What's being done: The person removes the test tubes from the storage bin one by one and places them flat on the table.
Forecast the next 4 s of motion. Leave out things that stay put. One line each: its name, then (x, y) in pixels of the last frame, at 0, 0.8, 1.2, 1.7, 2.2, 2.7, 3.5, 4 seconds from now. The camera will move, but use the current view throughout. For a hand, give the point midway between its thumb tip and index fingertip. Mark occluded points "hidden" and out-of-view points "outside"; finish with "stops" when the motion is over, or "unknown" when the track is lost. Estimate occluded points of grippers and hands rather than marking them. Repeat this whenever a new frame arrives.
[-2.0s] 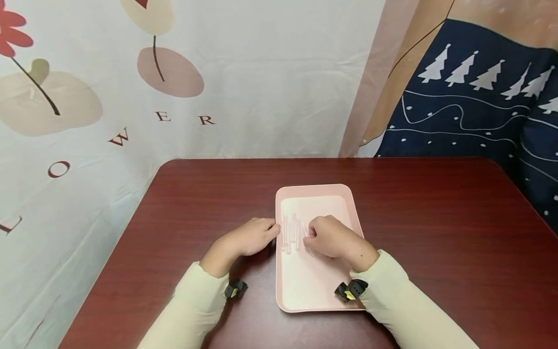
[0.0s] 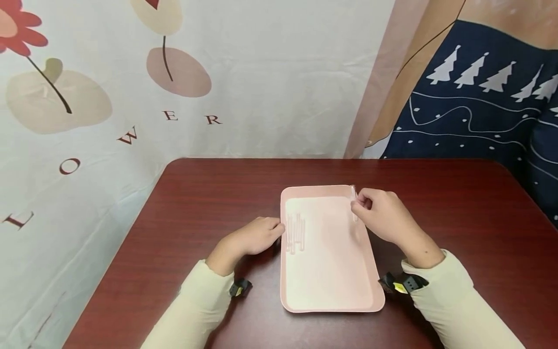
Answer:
clear glass test tube: (354, 202) (372, 202) (371, 209) (372, 214) stops
right hand: (349, 207) (367, 207) (366, 213) (367, 218) (368, 220) (367, 219) (369, 216) (367, 212)

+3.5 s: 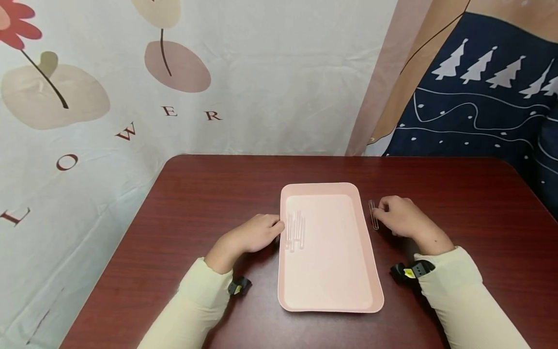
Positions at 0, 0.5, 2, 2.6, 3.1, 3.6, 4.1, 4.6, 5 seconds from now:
right hand: (371, 215) (369, 210) (352, 207) (341, 213) (329, 211) (314, 212) (301, 216) (291, 223) (287, 227)

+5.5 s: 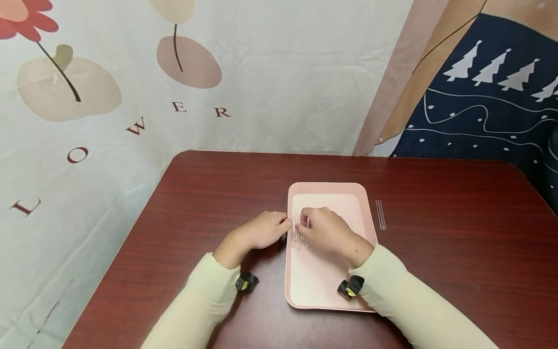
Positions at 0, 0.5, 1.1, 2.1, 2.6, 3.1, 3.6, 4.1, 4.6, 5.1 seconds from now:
clear glass test tube: hidden hidden hidden (298, 229) (298, 227) (300, 226) (302, 224) (308, 214) (322, 210) (342, 204)
right hand: (293, 228) (293, 229) (293, 231) (293, 233) (296, 234) (297, 233) (300, 233) (307, 225) (320, 222) (340, 216)

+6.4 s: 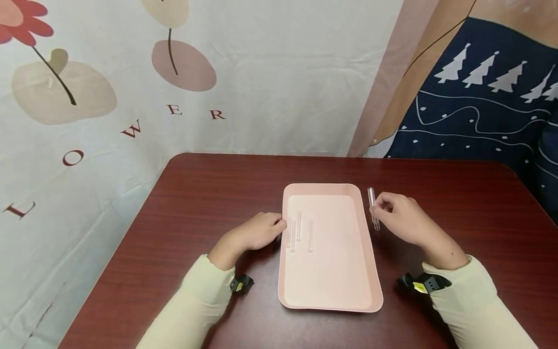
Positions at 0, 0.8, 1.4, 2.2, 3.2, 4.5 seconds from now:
clear glass test tube: (372, 204) (383, 209) (384, 214) stops
right hand: (366, 211) (375, 214) (378, 219) (377, 221) (377, 221) (373, 215)

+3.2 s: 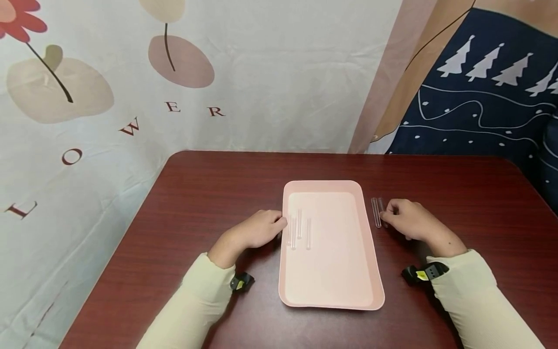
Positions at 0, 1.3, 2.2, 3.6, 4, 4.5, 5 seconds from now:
right hand: (378, 218) (374, 212) (358, 216) (318, 218) (306, 220) (300, 222) (301, 224)

